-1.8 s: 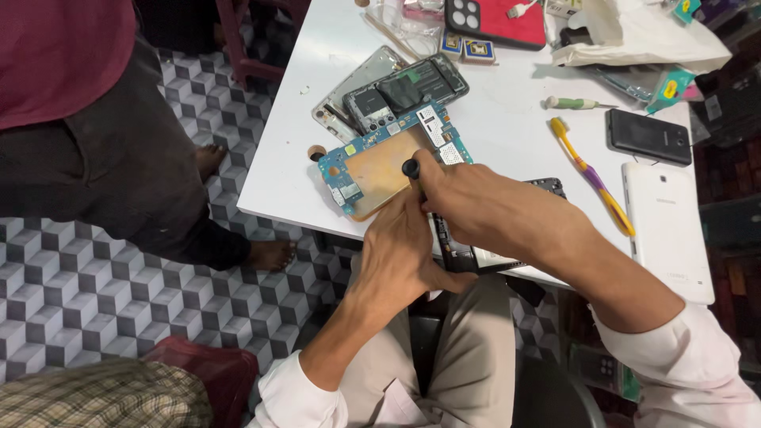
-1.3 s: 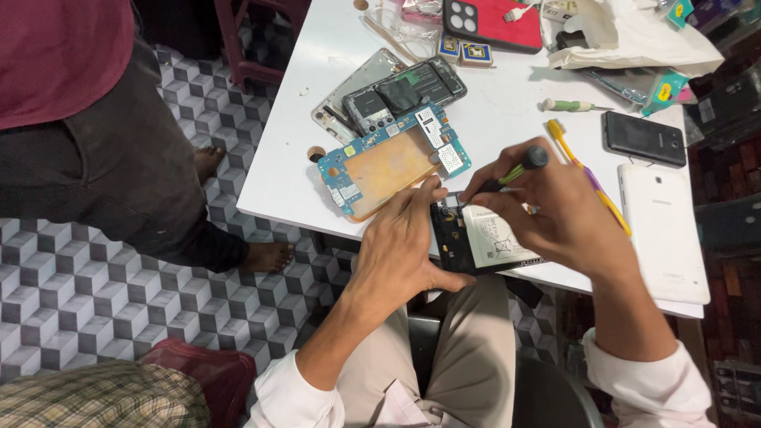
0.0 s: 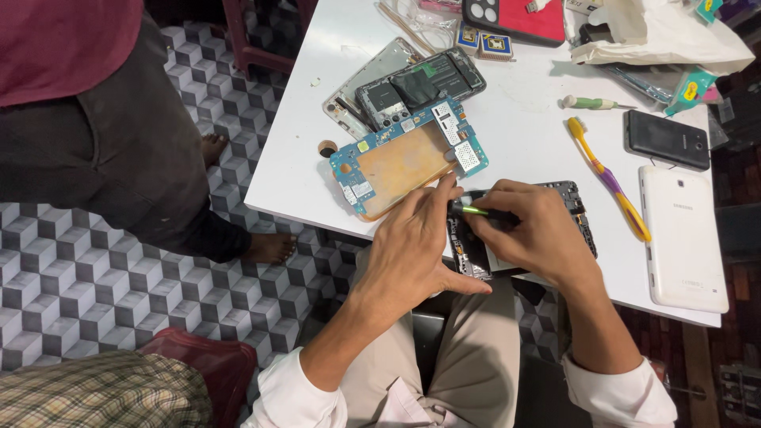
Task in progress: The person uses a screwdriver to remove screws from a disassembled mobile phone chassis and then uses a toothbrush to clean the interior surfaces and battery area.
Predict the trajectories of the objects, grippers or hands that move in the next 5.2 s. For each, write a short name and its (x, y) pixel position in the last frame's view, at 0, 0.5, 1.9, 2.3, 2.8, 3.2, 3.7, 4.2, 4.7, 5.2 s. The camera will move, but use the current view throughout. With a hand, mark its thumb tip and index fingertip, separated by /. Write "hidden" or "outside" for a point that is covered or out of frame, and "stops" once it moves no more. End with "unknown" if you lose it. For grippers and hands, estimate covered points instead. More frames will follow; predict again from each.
black and green screwdriver: (495, 214) (498, 201) (639, 234) (644, 232) (628, 231) (631, 232) (632, 232) (635, 238) (670, 260) (679, 253)
left hand: (488, 293)/(446, 169) (490, 293)/(449, 171) (485, 291)/(477, 224) (490, 295)/(468, 208) (465, 245)/(468, 203) (469, 251)/(467, 204) (468, 240)/(465, 208) (485, 260)/(470, 202) (492, 284)/(477, 191) (485, 279)/(480, 191)
right hand: (476, 222)/(473, 206) (474, 207)/(482, 199) (630, 229)/(644, 231) (638, 227)/(666, 221) (625, 227)/(662, 217) (627, 228)/(663, 216) (632, 230)/(663, 216) (650, 235)/(619, 254) (673, 244)/(742, 248) (676, 243)/(740, 250)

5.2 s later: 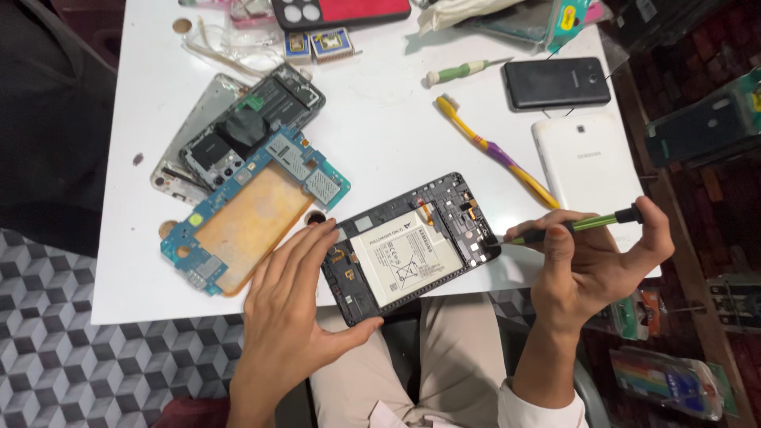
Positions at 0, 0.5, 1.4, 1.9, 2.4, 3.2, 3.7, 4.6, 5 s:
black and green screwdriver: (565, 228) (534, 232) (560, 216) (554, 219) (543, 220) (492, 257) (523, 259) (501, 208) (522, 269)
left hand: (375, 319)/(329, 230) (372, 319)/(329, 233) (373, 318)/(333, 234) (373, 320)/(331, 236) (373, 319)/(333, 236) (378, 315)/(339, 241) (374, 319)/(341, 242) stops
right hand: (559, 218)/(625, 208) (523, 226)/(585, 207) (550, 210)/(612, 196) (539, 212)/(598, 214) (524, 216)/(589, 207) (478, 256)/(505, 288) (517, 245)/(532, 266) (481, 212)/(460, 202) (492, 250)/(495, 226)

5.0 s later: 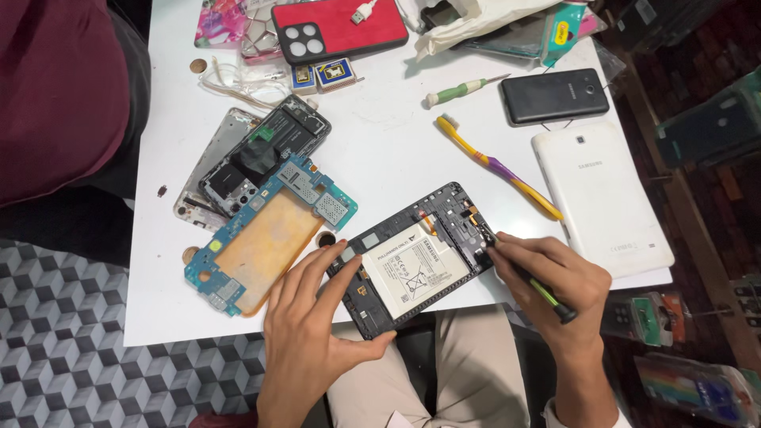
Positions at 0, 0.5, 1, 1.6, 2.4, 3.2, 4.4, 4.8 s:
black and green screwdriver: (529, 281) (527, 281) (544, 264) (535, 231) (571, 260) (543, 258) (589, 281) (510, 263)
tiny dark phone component: hidden hidden hidden hidden (506, 231) (517, 219) stops
right hand: (499, 262)/(500, 239) (497, 254)/(498, 245) (504, 249)/(497, 226) (523, 244)/(489, 210) (520, 236)/(515, 225) (521, 226)/(524, 207) (573, 230)/(573, 223) (486, 232)/(506, 199)

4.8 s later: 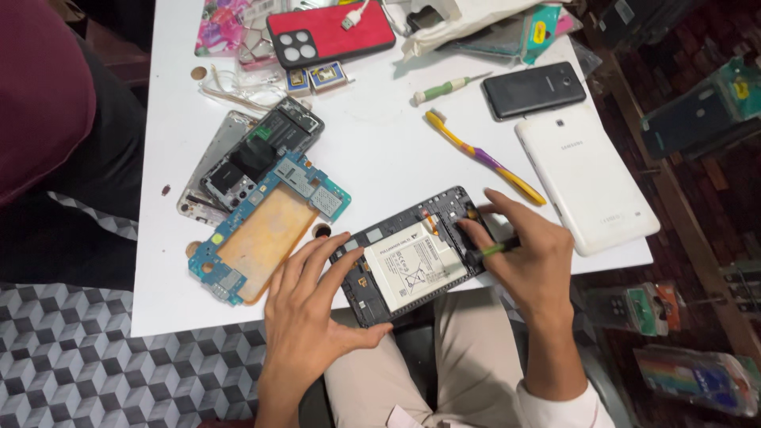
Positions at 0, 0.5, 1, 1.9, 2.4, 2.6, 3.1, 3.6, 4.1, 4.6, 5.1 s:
black and green screwdriver: (496, 248) (506, 247) (512, 246) (553, 243) (547, 241) (542, 235) (543, 237) (447, 315) (435, 272) (433, 322) (442, 299)
black device chassis with white battery: (411, 257) (413, 256) (416, 257) (419, 259) (421, 269) (421, 260) (424, 256) (421, 255) stops
left hand: (381, 328)/(356, 252) (381, 324)/(357, 252) (381, 325)/(357, 254) (386, 324)/(345, 243) (382, 339)/(323, 233) (378, 329)/(334, 240) (356, 302)/(350, 258) (391, 331)/(335, 240) (387, 326)/(331, 237) (378, 327)/(334, 238) (381, 329)/(331, 240)
right hand: (472, 221)/(489, 188) (482, 213)/(498, 186) (490, 213)/(502, 191) (583, 222)/(510, 238) (520, 234)/(518, 206) (520, 232)/(514, 207) (522, 235)/(516, 213) (427, 327)/(426, 302) (415, 282)/(415, 275) (400, 314)/(406, 309) (411, 298)/(414, 292)

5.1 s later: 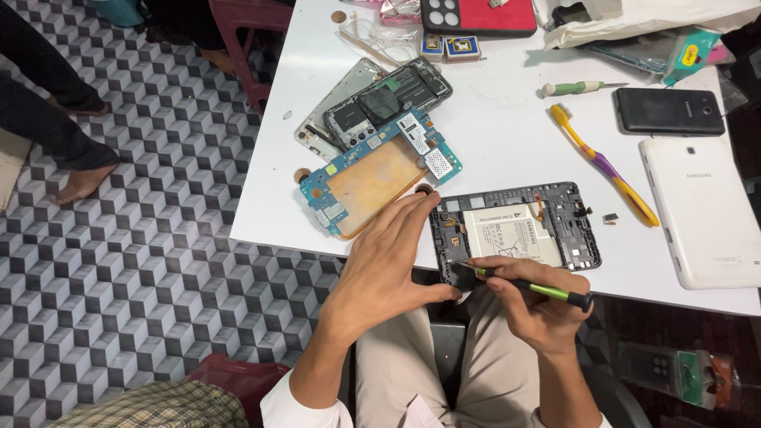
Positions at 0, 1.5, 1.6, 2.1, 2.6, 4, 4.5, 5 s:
black and green screwdriver: (523, 284) (515, 250) (538, 250) (682, 218) (700, 274) (514, 233) (528, 231) (515, 234)
left hand: (452, 296)/(430, 195) (459, 294)/(434, 195) (459, 294)/(434, 195) (467, 296)/(437, 195) (449, 254)/(435, 184) (461, 294)/(434, 194) (463, 298)/(446, 214) (463, 296)/(449, 216)
right hand: (490, 275)/(494, 270) (486, 261)/(484, 248) (503, 254)/(504, 238) (665, 214)/(664, 200) (670, 273)/(711, 264) (483, 247)/(539, 203) (500, 243)/(583, 186) (480, 246)/(542, 210)

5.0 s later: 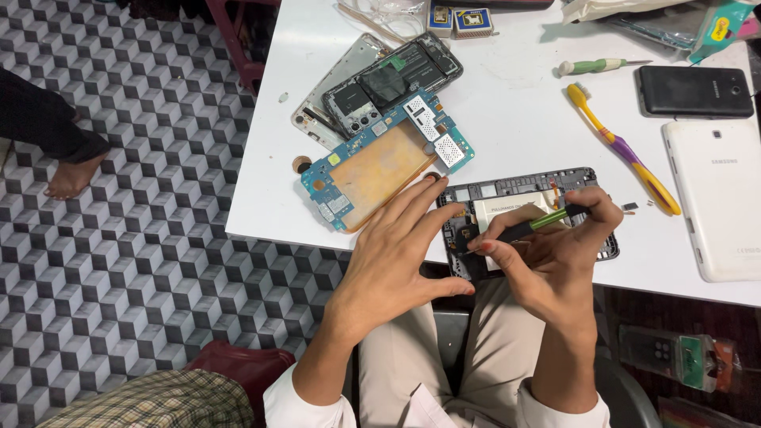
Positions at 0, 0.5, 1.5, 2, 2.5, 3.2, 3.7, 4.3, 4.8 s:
black and green screwdriver: (529, 226) (531, 224) (526, 224) (523, 222) (523, 213) (537, 245) (534, 266) (525, 259) (527, 226)
left hand: (471, 291)/(457, 206) (469, 297)/(457, 235) (465, 295)/(451, 245) (465, 298)/(451, 256) (464, 293)/(452, 257) (462, 291)/(445, 254) stops
right hand: (490, 238)/(559, 201) (493, 236)/(565, 189) (491, 234)/(551, 195) (491, 233)/(552, 188) (494, 233)/(545, 174) (487, 250)/(563, 229) (484, 261)/(567, 263) (479, 268)/(568, 245) (492, 236)/(556, 199)

